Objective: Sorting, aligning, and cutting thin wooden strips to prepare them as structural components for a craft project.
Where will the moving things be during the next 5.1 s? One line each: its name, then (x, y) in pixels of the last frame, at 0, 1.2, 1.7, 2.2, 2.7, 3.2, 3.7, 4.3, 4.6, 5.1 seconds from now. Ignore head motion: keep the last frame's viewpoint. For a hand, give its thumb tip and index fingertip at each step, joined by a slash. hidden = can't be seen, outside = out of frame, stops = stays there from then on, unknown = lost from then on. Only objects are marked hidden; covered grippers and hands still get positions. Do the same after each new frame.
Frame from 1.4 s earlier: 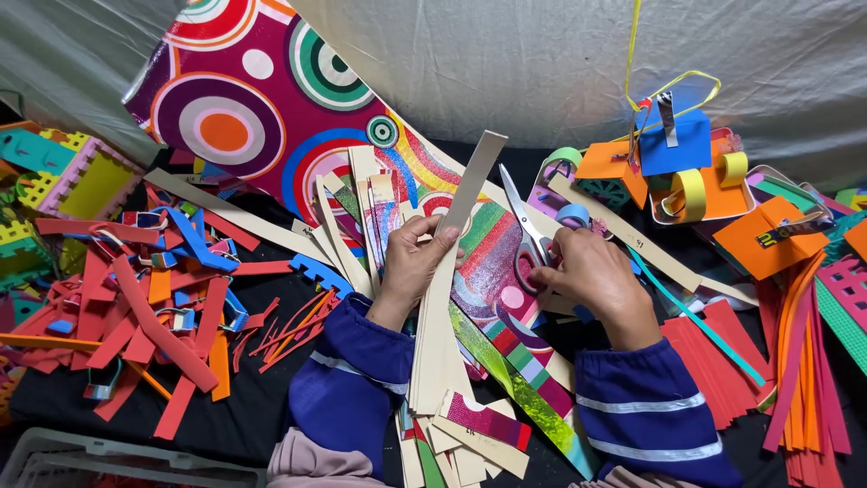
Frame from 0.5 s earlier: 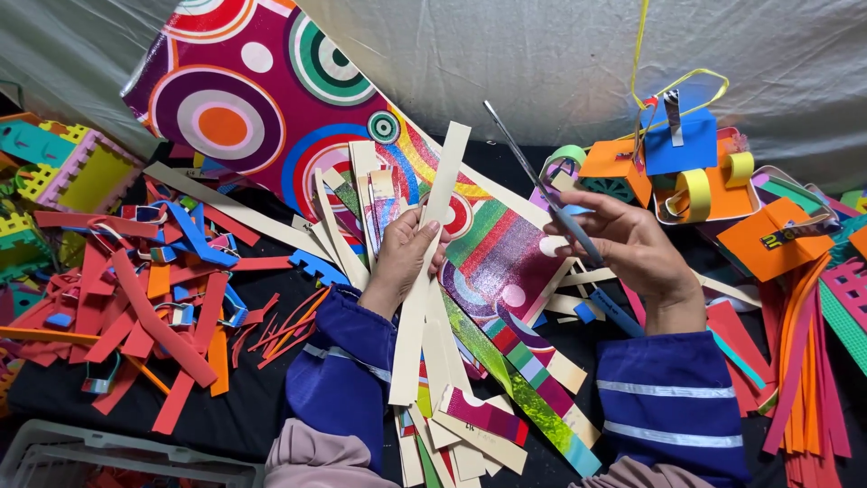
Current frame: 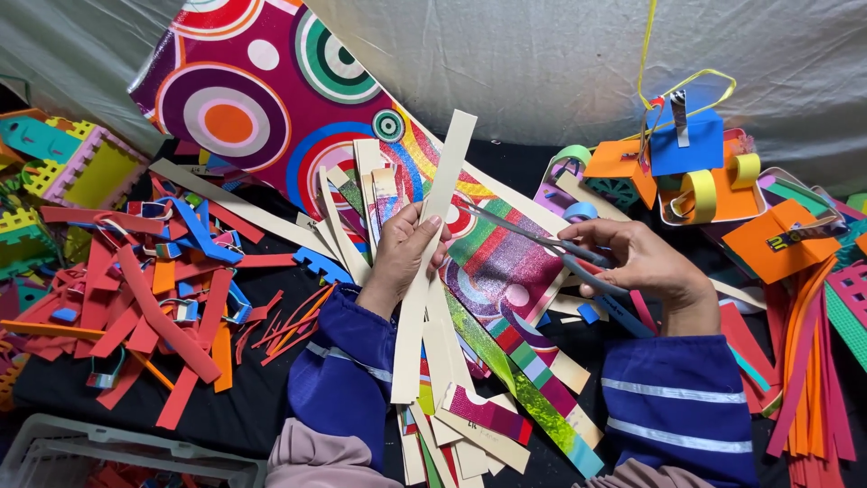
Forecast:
scissors with gray and red handles: (549, 243) (526, 245) (516, 244) (513, 246) (522, 240) (498, 246) (500, 242) (501, 244) (498, 250) (505, 257)
bundle of cream strips: (421, 271) (429, 282) (430, 283) (427, 284) (426, 277) (436, 290) (436, 283) (435, 285) (430, 290) (408, 317)
left hand: (438, 217)/(442, 207) (455, 227)/(459, 217) (456, 229)/(461, 223) (454, 234)/(460, 227) (440, 227)/(452, 223) (467, 239)/(475, 236) (463, 236)/(468, 237) (464, 235)/(471, 232) (462, 242)/(467, 238) (458, 249)/(465, 244)
right hand: (576, 298)/(558, 237) (550, 292)/(537, 240) (541, 293)/(532, 242) (534, 298)/(526, 245) (543, 298)/(523, 238) (523, 309)/(515, 246) (512, 295)/(515, 240) (517, 290)/(516, 242) (511, 292)/(509, 252) (513, 299)/(506, 267)

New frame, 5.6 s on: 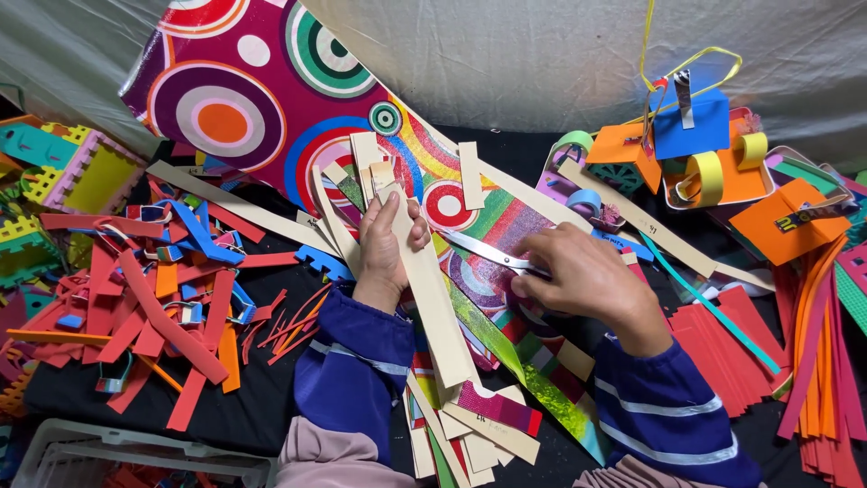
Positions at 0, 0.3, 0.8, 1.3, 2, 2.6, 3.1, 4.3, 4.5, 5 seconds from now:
bundle of cream strips: (427, 285) (438, 288) (618, 203) (598, 249) (607, 254) stops
short numbered cream strip: (490, 431) (490, 431) (490, 431) (490, 431) (490, 431) (492, 423) (492, 422) (457, 226) (459, 224) (522, 233)
short cream and magenta pieces: (497, 408) (497, 408) (497, 408) (497, 408) (497, 408) (478, 402) (475, 400) (447, 221) (453, 226) (456, 217)
left hand: (396, 191)/(403, 195) (387, 188)/(396, 192) (390, 191)/(386, 179) (389, 193)/(381, 183) (357, 194)/(348, 187) (360, 196)/(353, 192) (362, 196)/(355, 191) (468, 248)/(465, 214) (471, 242)/(472, 222) (454, 229)/(466, 224)
right hand: (520, 284)/(519, 259) (438, 286)/(426, 269) (627, 211)/(622, 205) (619, 255)/(609, 252) (435, 315)/(443, 305) (487, 414)/(503, 399) (497, 425)/(509, 399) (497, 255)/(492, 223) (480, 255)/(486, 239) (508, 236)/(502, 229)

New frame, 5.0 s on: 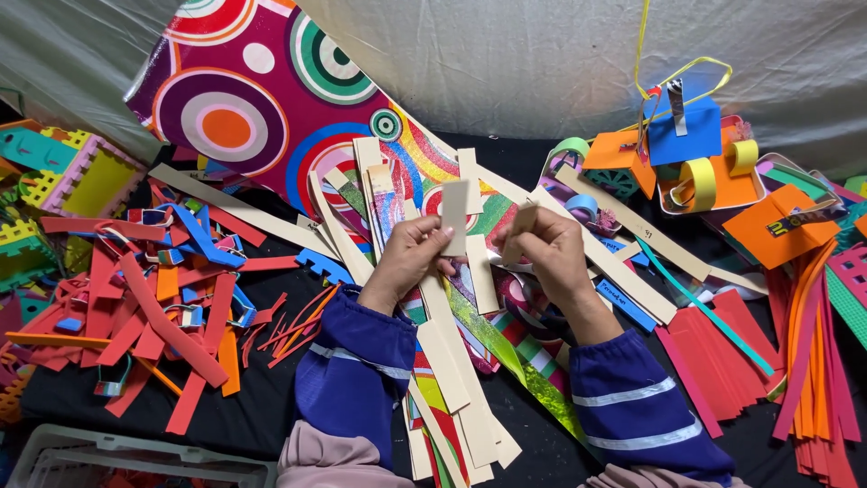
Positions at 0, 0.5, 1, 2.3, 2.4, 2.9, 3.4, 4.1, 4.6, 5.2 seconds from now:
bundle of long cream strips: (443, 323) (443, 323) (443, 323) (443, 323) (443, 323) (443, 323) (443, 323) (443, 323) (443, 323) (469, 297)
short numbered cream strip: (519, 233) (434, 343) (477, 272) (461, 184) (461, 185) (467, 210) (511, 211) (536, 219) (594, 275) (594, 275)
short cream and magenta pieces: (454, 218) (410, 196) (431, 209) (431, 206) (431, 206) (453, 211) (507, 204) (488, 235) (495, 239) (495, 239)
short cream offcut: (469, 178) (469, 178) (469, 178) (457, 181) (457, 182) (466, 203) hidden hidden hidden hidden
left hand: (452, 230)/(464, 225) (419, 209)/(414, 193) (435, 224)/(428, 202) (425, 221)/(414, 195) (425, 220)/(414, 194) (451, 228)/(441, 201) (388, 204)/(376, 187) (427, 225)/(374, 179) (392, 204)/(359, 184) (379, 222)/(367, 191)
right hand: (506, 237)/(499, 230) (431, 371)/(440, 334) (473, 270)/(486, 271) (459, 208)/(476, 182) (467, 210)/(480, 178) (459, 211)/(464, 216) (510, 227)/(517, 204) (519, 235)/(522, 217) (447, 308)/(468, 292) (458, 270)/(461, 247)

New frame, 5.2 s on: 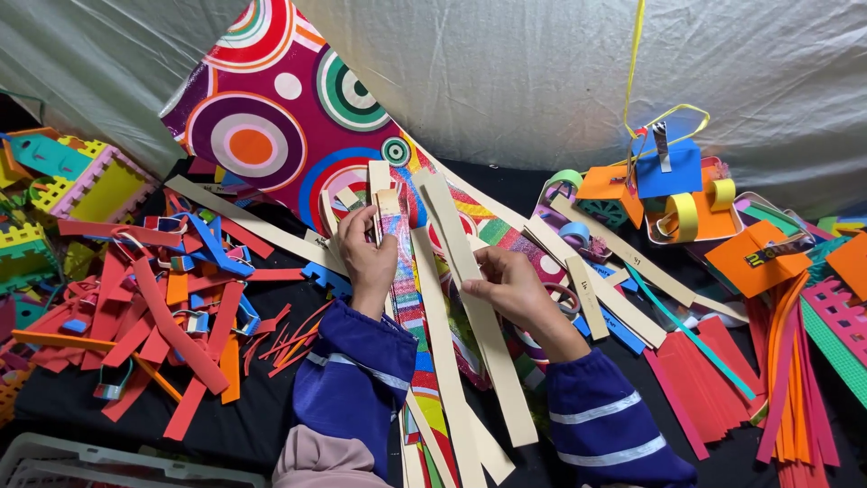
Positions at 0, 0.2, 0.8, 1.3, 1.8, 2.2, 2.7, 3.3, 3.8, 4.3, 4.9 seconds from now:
bundle of long cream strips: (477, 305) (469, 291) (435, 299) (424, 285) (429, 282) (393, 270) (374, 265) (381, 265) (454, 307) (461, 328) (464, 340)
left hand: (385, 241)/(376, 211) (395, 214)/(395, 208) (401, 215)/(423, 220) (375, 210)/(404, 224) (376, 214)/(424, 231) (328, 213)/(349, 188) (294, 216)/(312, 188) (314, 213)/(353, 213) (454, 228)/(496, 226) (515, 271)/(524, 275) (507, 298)/(522, 305)
right hand: (460, 287)/(464, 266) (452, 277)/(454, 255) (438, 274)/(428, 253) (418, 307)/(431, 263) (421, 299)/(432, 270) (480, 380)/(433, 286) (482, 362)/(436, 285) (474, 346)/(444, 318) (514, 232)/(515, 194) (522, 229)/(522, 207) (528, 267)/(510, 208)

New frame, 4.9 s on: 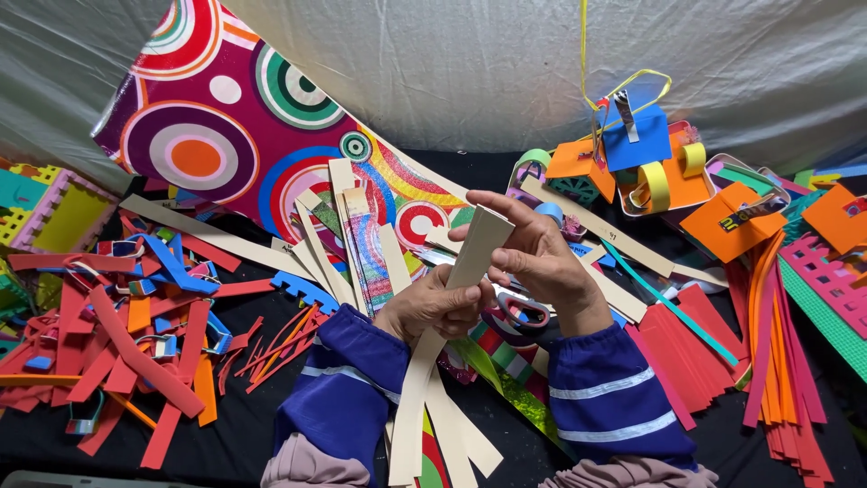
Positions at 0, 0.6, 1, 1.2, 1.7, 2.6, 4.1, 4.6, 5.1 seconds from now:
bundle of long cream strips: (433, 339) (445, 311) (378, 253) (367, 244) (372, 246) (374, 248) (367, 248) (357, 241) (356, 237)
cream template strip marked 4: (600, 228) (600, 228) (600, 228) (600, 228) (600, 228) (600, 228) (547, 208) (380, 265) (377, 263)
short numbered cream strip: hidden hidden hidden hidden (565, 279) (502, 237) (521, 264) stops
left hand: (480, 289)/(495, 295) (478, 270)/(488, 280) (360, 208)/(372, 206) (345, 208)/(356, 209) (346, 207)/(358, 220) (346, 210)/(370, 229) (331, 213)/(354, 199) (323, 218)/(368, 211) (314, 212)/(371, 226)
right hand: (492, 258)/(470, 197) (519, 217)/(505, 186) (487, 234)/(481, 224) (520, 223)/(510, 212) (552, 270)/(564, 257) (499, 254)/(514, 243) (577, 244)/(585, 248) (401, 298)/(408, 291) (394, 296)/(405, 291)

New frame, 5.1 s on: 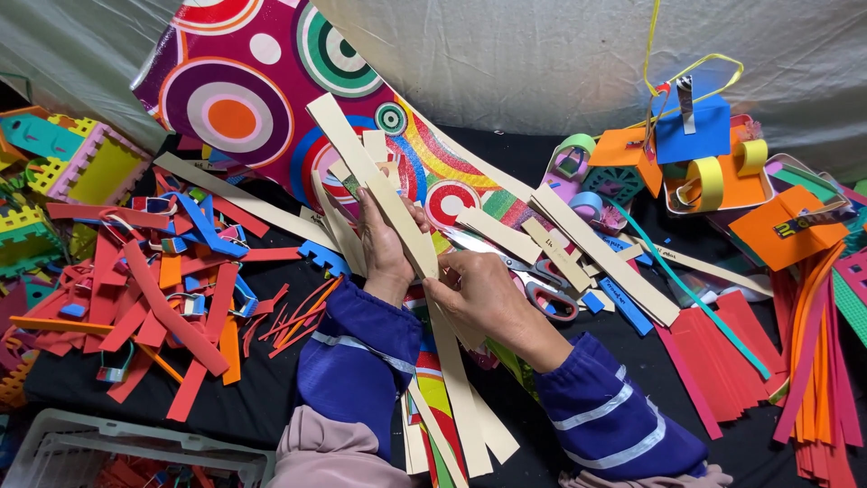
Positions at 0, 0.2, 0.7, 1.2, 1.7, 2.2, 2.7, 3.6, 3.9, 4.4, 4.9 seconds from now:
scissors with gray and red handles: (518, 270) (518, 270) (518, 270) (518, 270) (518, 270) (518, 270) (518, 270) (529, 274) (527, 267) (545, 239) (538, 236)
bundle of long cream strips: (387, 213) (387, 213) (388, 215) (395, 226) (381, 215) (385, 210) (390, 221) (420, 222) (417, 225) (414, 224) (440, 227)
cream template strip marked 4: (413, 241) (413, 241) (413, 243) (418, 267) (413, 260) (413, 258) (403, 267) (419, 278) (417, 277) (414, 279) (425, 283)
left hand: (347, 184)/(403, 203) (358, 192)/(392, 171) (355, 193)/(386, 167) (349, 188)/(381, 165) (343, 185)/(372, 163) (364, 179)/(376, 158) (381, 184)/(391, 168) (426, 198)/(436, 200) (422, 200)/(439, 203) (416, 197)/(432, 203) (446, 216)/(464, 219)
right hand: (422, 276)/(433, 272) (421, 277)/(436, 271) (421, 278)/(437, 272) (454, 286)/(449, 274) (431, 328)/(445, 292) (427, 319)/(449, 298) (503, 272)/(505, 261) (560, 299)/(557, 274) (550, 281)/(538, 263) (556, 269)/(549, 236) (548, 286)/(526, 231)

